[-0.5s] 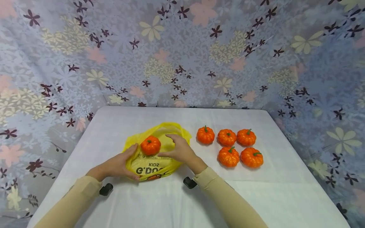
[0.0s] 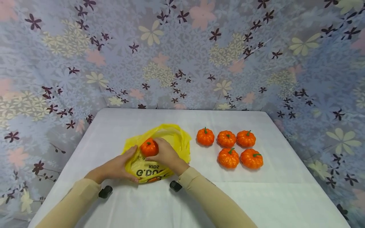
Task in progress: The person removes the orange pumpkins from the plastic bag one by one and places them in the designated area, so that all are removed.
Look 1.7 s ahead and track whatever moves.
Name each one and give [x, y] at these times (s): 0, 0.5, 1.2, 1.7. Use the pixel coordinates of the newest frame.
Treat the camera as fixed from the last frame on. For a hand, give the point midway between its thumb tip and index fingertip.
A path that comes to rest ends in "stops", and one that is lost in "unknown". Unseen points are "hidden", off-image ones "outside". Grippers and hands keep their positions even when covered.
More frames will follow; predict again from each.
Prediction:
small orange pumpkin: [149, 148] [149, 149] [168, 142] [202, 149]
right hand: [154, 148] [155, 148] [173, 142] [206, 149]

